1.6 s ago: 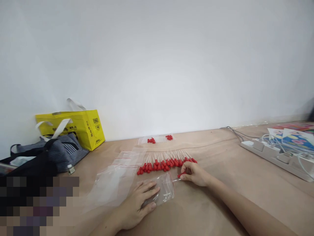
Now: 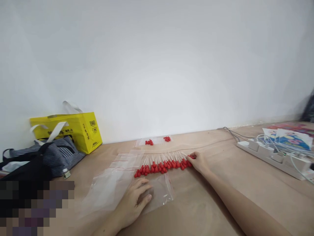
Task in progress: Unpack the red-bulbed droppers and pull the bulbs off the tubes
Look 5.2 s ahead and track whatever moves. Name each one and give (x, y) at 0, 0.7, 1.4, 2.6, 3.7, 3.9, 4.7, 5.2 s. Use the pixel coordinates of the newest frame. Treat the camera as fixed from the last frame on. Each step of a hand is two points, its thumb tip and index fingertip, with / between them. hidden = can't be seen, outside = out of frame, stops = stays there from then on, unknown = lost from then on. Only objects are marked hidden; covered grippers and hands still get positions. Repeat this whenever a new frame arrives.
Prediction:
clear zip bag: (157, 193) (157, 194) (159, 194) (114, 184) (113, 179) stops
red dropper bulb: hidden hidden hidden hidden hidden hidden (160, 187) (151, 186)
clear dropper tube: hidden hidden hidden hidden hidden hidden (158, 169) (158, 183)
left hand: (150, 195)/(154, 189) (151, 200)/(156, 192) (155, 206)/(161, 189) (158, 220)/(162, 193) (126, 181)/(127, 175) (125, 178)/(127, 173) (162, 177)/(164, 182) (153, 185)/(154, 187)
right hand: (188, 157)/(189, 159) (193, 152)/(193, 159) (171, 191)/(177, 196) (172, 216)/(162, 190) (176, 181)/(175, 184) (176, 169)/(174, 165) (165, 188)/(161, 187) (161, 187)/(158, 180)

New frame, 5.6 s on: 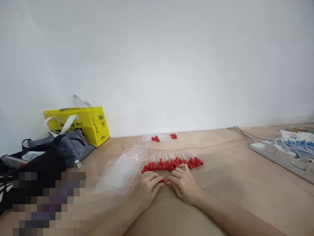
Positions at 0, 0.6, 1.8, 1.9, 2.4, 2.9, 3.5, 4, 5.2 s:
red dropper bulb: (162, 181) (162, 184) (146, 180) (146, 180) hidden hidden hidden hidden hidden
clear dropper tube: (168, 181) (169, 184) (181, 178) stops
red dropper bulb: hidden hidden hidden hidden hidden (157, 156) (163, 187) (165, 191) (150, 178)
clear dropper tube: hidden hidden hidden hidden hidden (158, 149) (172, 186) (171, 190) (182, 179)
left hand: (163, 183)/(165, 181) (159, 182)/(158, 191) (148, 182)/(146, 183) (150, 182)/(146, 183) (162, 159)/(158, 162) (158, 156)/(156, 159) (162, 187)/(163, 188) (165, 191)/(164, 196) (151, 182)/(149, 184)
right hand: (168, 181)/(166, 182) (170, 183)/(169, 188) (187, 178)/(182, 179) (185, 178)/(180, 179) (191, 165)/(190, 172) (188, 169)/(187, 174) (171, 187)/(167, 185) (174, 191)/(172, 195) (188, 178)/(180, 177)

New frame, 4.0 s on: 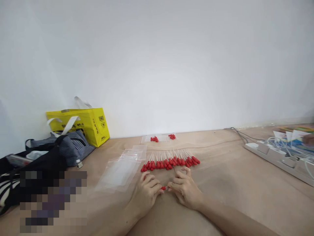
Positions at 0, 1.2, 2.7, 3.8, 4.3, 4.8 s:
red dropper bulb: (163, 188) (149, 176) hidden (149, 178) stops
clear dropper tube: (169, 187) (179, 178) hidden hidden (178, 178) (178, 178)
red dropper bulb: hidden hidden (160, 179) (163, 191) (152, 174) (151, 177)
clear dropper tube: hidden hidden (169, 171) (169, 190) (182, 170) (181, 177)
left hand: (163, 188)/(162, 193) (149, 180)/(148, 182) (154, 182)/(159, 182) (161, 188)/(163, 195) (150, 177)/(155, 173) (152, 179)/(151, 181)
right hand: (171, 188)/(169, 192) (184, 176)/(177, 176) (175, 178)/(170, 168) (173, 189)/(170, 192) (188, 173)/(179, 168) (185, 175)/(180, 173)

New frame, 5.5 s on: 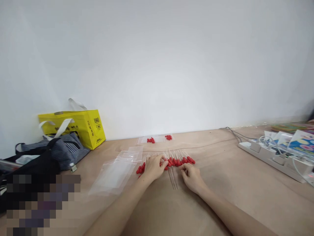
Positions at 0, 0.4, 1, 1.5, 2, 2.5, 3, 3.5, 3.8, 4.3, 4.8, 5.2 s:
red dropper bulb: hidden (164, 160) (152, 185) (156, 186) (142, 188) (134, 179) (130, 180) hidden hidden hidden (133, 181) (133, 181)
clear dropper tube: hidden (164, 154) (163, 183) (162, 186) (170, 179) (182, 173) (177, 178) stops
red dropper bulb: hidden hidden hidden hidden hidden hidden hidden hidden (152, 166) (150, 178) (158, 186) (159, 190)
clear dropper tube: hidden hidden hidden hidden hidden hidden hidden hidden hidden (161, 170) (166, 185) (165, 189)
left hand: (166, 162)/(165, 162) (165, 161)/(164, 159) (149, 186)/(151, 183) (157, 186)/(159, 188) (142, 185)/(146, 185) (137, 179)/(135, 178) (135, 176)/(134, 176) (153, 172)/(156, 166) (154, 167)/(156, 167) (146, 180)/(148, 180) (157, 190)/(161, 182) (158, 189)/(159, 193)
right hand: (184, 171)/(180, 173) (183, 173)/(180, 175) (164, 188)/(159, 178) (165, 185)/(161, 187) (175, 178)/(171, 181) (190, 175)/(183, 172) (182, 175)/(180, 176) (180, 170)/(180, 173) (181, 168)/(181, 172) (174, 177)/(170, 168) (166, 185)/(163, 185) (169, 187)/(166, 192)

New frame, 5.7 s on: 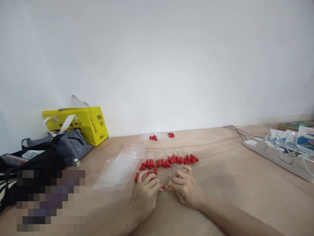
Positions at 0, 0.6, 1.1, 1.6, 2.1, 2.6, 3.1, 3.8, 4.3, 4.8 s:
red dropper bulb: (162, 188) (141, 170) (143, 174) hidden hidden hidden hidden (144, 176) stops
clear dropper tube: (168, 187) (185, 169) (181, 174) stops
red dropper bulb: (156, 170) (156, 170) (156, 170) (155, 170) (150, 175) (161, 184) (163, 187) (144, 168) (130, 172) (132, 179)
clear dropper tube: hidden (155, 158) (155, 158) (155, 158) (162, 167) (169, 184) (168, 187) (183, 167) (182, 174) (181, 175)
left hand: (160, 185)/(162, 192) (140, 172)/(140, 168) (146, 171)/(144, 171) (157, 169)/(154, 171) (149, 175)/(148, 179) (163, 184)/(164, 181) (163, 186)/(161, 191) (141, 172)/(149, 168) (136, 170)/(136, 172) (132, 169)/(133, 172)
right hand: (173, 184)/(171, 189) (191, 172)/(185, 171) (188, 173)/(182, 173) (184, 171)/(179, 173) (181, 171)/(176, 167) (170, 182)/(167, 182) (172, 186)/(170, 189) (189, 171)/(181, 168) (188, 172)/(183, 174) (186, 169)/(182, 173)

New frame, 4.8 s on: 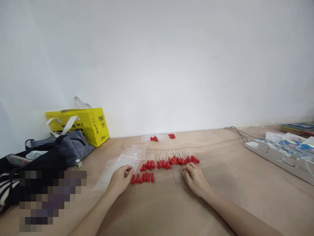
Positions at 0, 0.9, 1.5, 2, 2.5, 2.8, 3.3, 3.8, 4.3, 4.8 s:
red dropper bulb: hidden (134, 174) (163, 181) (162, 192) (154, 188) (139, 170) (131, 175) (132, 175) stops
clear dropper tube: hidden (146, 167) (171, 180) (168, 190) (178, 179) (185, 175) (184, 176) (184, 178) (184, 178) hidden
red-bulbed dropper: hidden hidden hidden hidden hidden hidden hidden hidden (151, 163) (161, 173)
left hand: (133, 170)/(134, 173) (131, 175)/(131, 179) (161, 184)/(164, 181) (163, 190)/(160, 196) (157, 187)/(157, 193) (140, 172)/(144, 168) (139, 172)/(136, 173) (150, 170)/(152, 163) (155, 164)/(156, 165) (157, 178)/(157, 176)
right hand: (187, 170)/(183, 175) (184, 173)/(180, 174) (171, 180)/(167, 179) (171, 188)/(169, 191) (179, 179)/(176, 179) (191, 171)/(182, 165) (193, 177)/(185, 175) (185, 173)/(183, 175) (186, 169)/(186, 175) (177, 176)/(173, 166)

